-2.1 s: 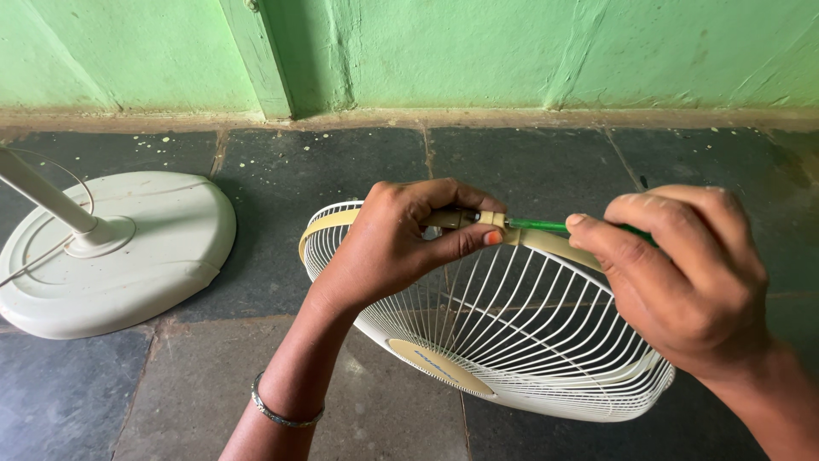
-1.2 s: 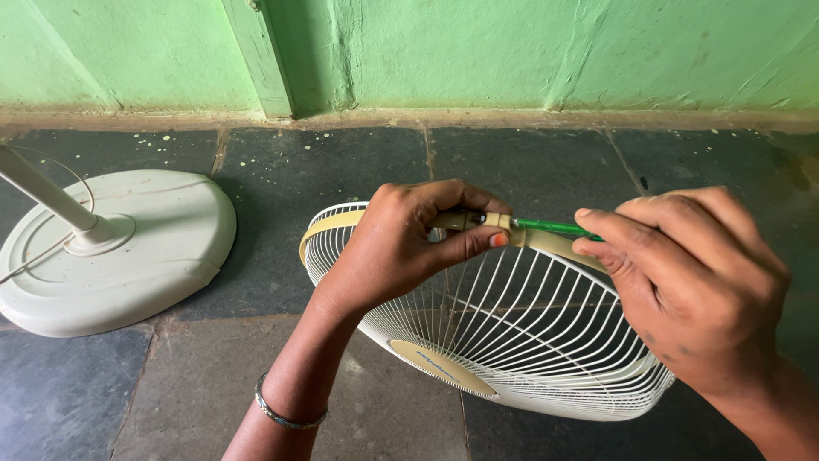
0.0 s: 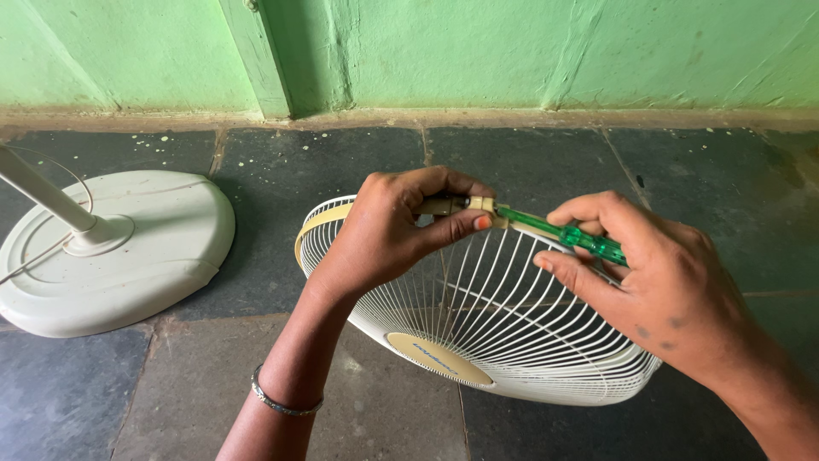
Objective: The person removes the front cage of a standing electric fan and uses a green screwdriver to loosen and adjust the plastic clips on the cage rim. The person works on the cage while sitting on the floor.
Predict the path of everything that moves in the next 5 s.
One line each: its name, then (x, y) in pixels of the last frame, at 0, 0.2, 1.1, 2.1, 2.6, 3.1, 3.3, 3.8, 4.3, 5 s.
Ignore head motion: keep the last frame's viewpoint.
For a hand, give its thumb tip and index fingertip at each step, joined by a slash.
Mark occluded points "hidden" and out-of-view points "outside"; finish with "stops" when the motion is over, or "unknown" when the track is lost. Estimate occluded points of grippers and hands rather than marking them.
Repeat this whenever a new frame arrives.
green screwdriver: (567, 234) (564, 223) (571, 217) (570, 215) (567, 218) (567, 211) (568, 207) (564, 220) (567, 213) (571, 201)
left hand: (482, 223)/(484, 196) (480, 219)/(482, 195) (481, 218)/(482, 191) (486, 218)/(482, 188) (486, 220)/(484, 192) (483, 222)/(482, 195) (484, 223)/(482, 194) (482, 213)/(481, 178) (487, 218)/(484, 187) (484, 221)/(485, 191)
right hand: (548, 265)/(560, 228) (564, 240)/(573, 214) (565, 230)/(573, 205) (561, 231)/(574, 205) (556, 232)/(571, 215) (558, 222)/(580, 198) (561, 221)/(581, 192) (549, 240)/(566, 211) (559, 221)/(574, 198) (561, 221)/(572, 186)

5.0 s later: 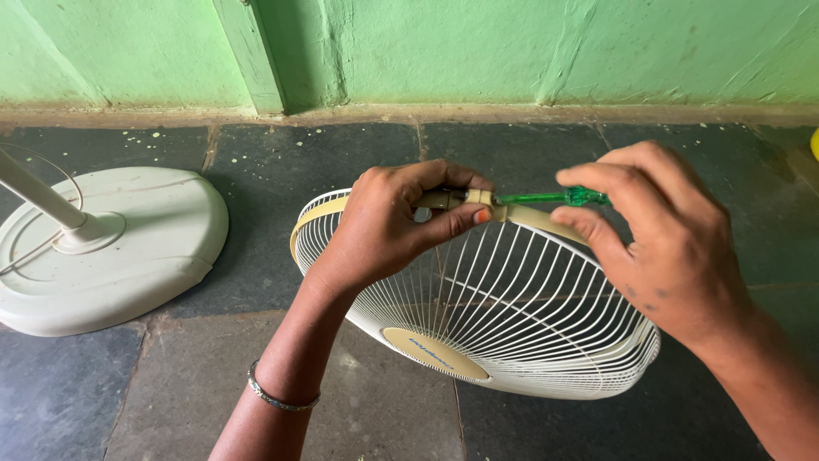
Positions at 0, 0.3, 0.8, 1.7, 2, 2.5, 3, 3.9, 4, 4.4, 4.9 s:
green screwdriver: (568, 197) (566, 202) (560, 219) (571, 201) (573, 199) (572, 202) (563, 208) (563, 213) (563, 214) (561, 213) (541, 214)
left hand: (482, 218)/(483, 187) (481, 220)/(482, 190) (478, 222)/(478, 193) (479, 209)/(478, 172) (474, 209)/(469, 181) (472, 212)/(467, 186) (471, 212)/(468, 185) (474, 214)/(471, 188) (472, 213)/(472, 186) (470, 219)/(468, 191) (449, 210)/(457, 182)
right hand: (558, 217)/(569, 183) (580, 195)/(578, 185) (565, 229)/(569, 215) (566, 215)/(581, 196) (569, 214)/(591, 187) (566, 218)/(587, 190) (562, 228)/(584, 194) (559, 229)/(582, 199) (559, 230)/(583, 202) (552, 228)/(580, 199) (538, 235)/(564, 207)

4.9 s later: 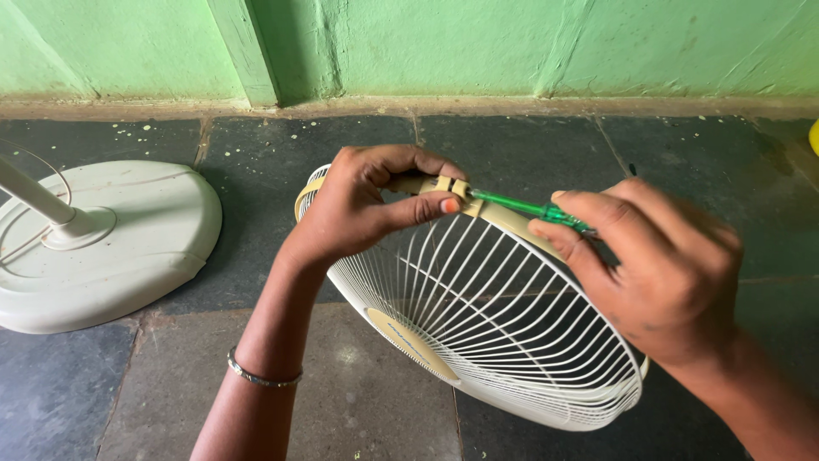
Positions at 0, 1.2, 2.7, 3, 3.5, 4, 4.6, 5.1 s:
white wire fan cage with beige rim: (471, 301) (471, 306) (474, 307) (468, 298) (453, 265) (462, 259) (468, 244) (482, 250)
green screwdriver: (544, 213) (520, 215) (525, 212) (510, 203) (480, 146) (498, 149) (502, 139) (523, 138)
left hand: (449, 208)/(457, 178) (433, 192)/(442, 166) (435, 195)/(444, 166) (428, 185)/(436, 158) (415, 147)/(421, 126) (418, 146)/(425, 120) (430, 140)/(429, 115) (437, 152)/(437, 127)
right hand: (540, 233)/(568, 205) (520, 232)/(540, 207) (522, 225)/(546, 204) (506, 222)/(530, 199) (480, 151)/(498, 140) (474, 167)/(503, 135) (494, 143)/(519, 137) (511, 144)/(534, 135)

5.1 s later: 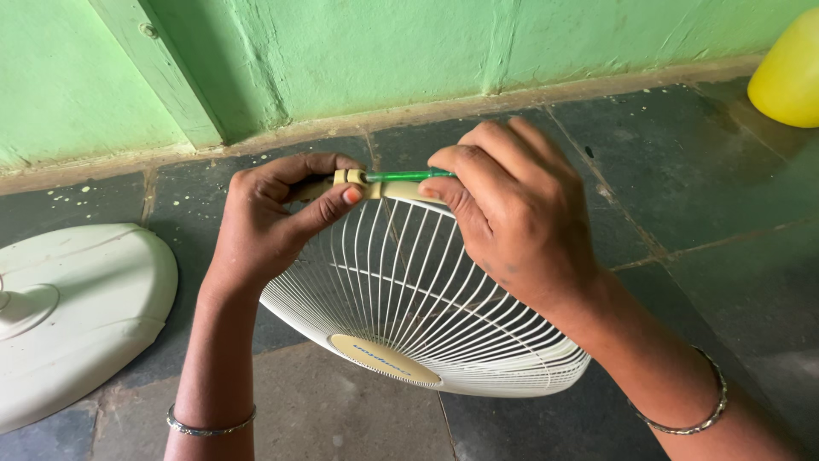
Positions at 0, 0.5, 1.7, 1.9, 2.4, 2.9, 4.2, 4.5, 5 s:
green screwdriver: (429, 174) (432, 171) (435, 171) (427, 181) (452, 167) (455, 179) (480, 161) (488, 164) (497, 160)
left hand: (352, 196)/(351, 168) (354, 191)/(355, 165) (368, 198)/(363, 165) (370, 197)/(363, 162) (384, 197)/(377, 160) (379, 192)/(374, 159) (438, 195)/(417, 171) (451, 195)/(431, 171) (439, 199)/(424, 173)
right hand: (418, 182)/(440, 170) (434, 183)/(435, 155) (435, 174)/(457, 168) (439, 178)/(454, 183) (458, 179)/(475, 165) (439, 209)/(459, 171) (487, 157)/(491, 153) (497, 157)/(491, 158) (504, 156)/(509, 153)

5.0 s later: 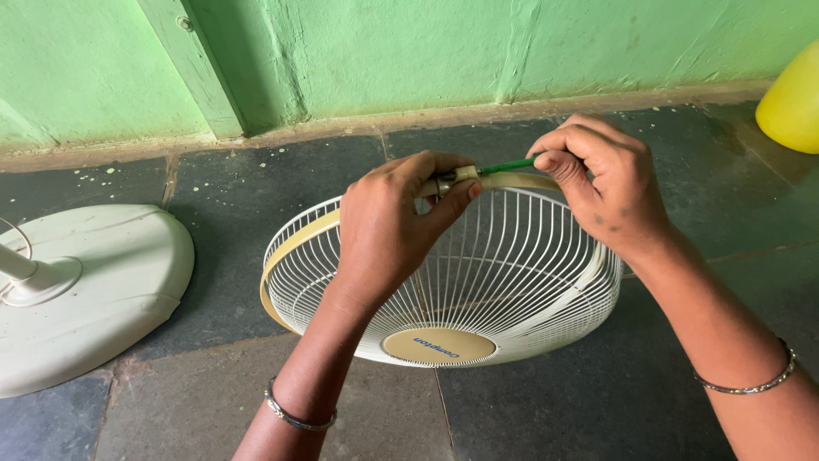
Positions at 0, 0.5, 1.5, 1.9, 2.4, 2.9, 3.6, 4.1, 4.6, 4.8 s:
white wire fan cage with beige rim: (442, 270) (446, 272) (497, 296) (517, 288) (586, 312) (642, 327) (649, 299) outside outside outside
green screwdriver: (527, 163) (521, 167) (654, 193) (723, 167) outside outside outside outside hidden hidden
left hand: (475, 192)/(462, 168) (458, 188)/(446, 160) (470, 208)/(457, 195) (407, 223)/(408, 228) (485, 257)/(481, 240) (517, 278)/(518, 257) (483, 280)/(485, 281) (618, 179)/(639, 169) outside outside
right hand: (535, 159)/(539, 157) (511, 173)/(524, 163) (612, 218)/(651, 225) (665, 195)/(702, 203) (757, 237)/(796, 245) outside outside outside unknown

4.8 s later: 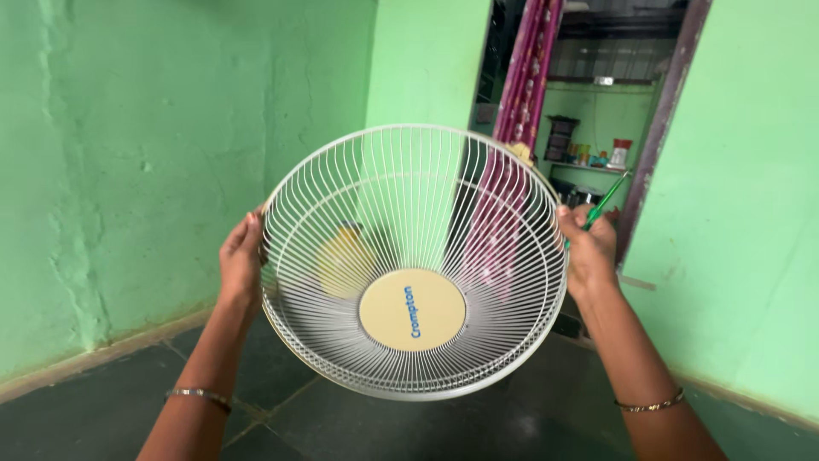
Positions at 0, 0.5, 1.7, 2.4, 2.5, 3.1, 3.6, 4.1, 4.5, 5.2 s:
white wire fan cage with beige rim: (412, 264) (426, 320) (510, 397) (523, 426) (523, 424) stops
green screwdriver: (598, 209) (614, 266) (615, 345) (599, 385) (596, 383) (593, 384) (596, 386) (589, 390) (589, 390) (591, 382)
left hand: (253, 218)/(266, 209) (289, 236)/(303, 243) (434, 323)/(434, 326) (505, 387)/(495, 374) (505, 381)/(497, 375) (502, 372)/(501, 373) (508, 370)/(507, 369) (501, 364)/(510, 356) (500, 366)/(509, 355) (502, 359)/(501, 360)
right hand: (559, 209)/(578, 223) (579, 272)/(596, 281) (585, 353)/(605, 365) (575, 389)/(599, 403) (574, 390)/(596, 402) (578, 386)/(572, 378) (580, 385)/(582, 383) (578, 384)/(578, 384) (578, 380)/(581, 377) (577, 375)/(578, 385)

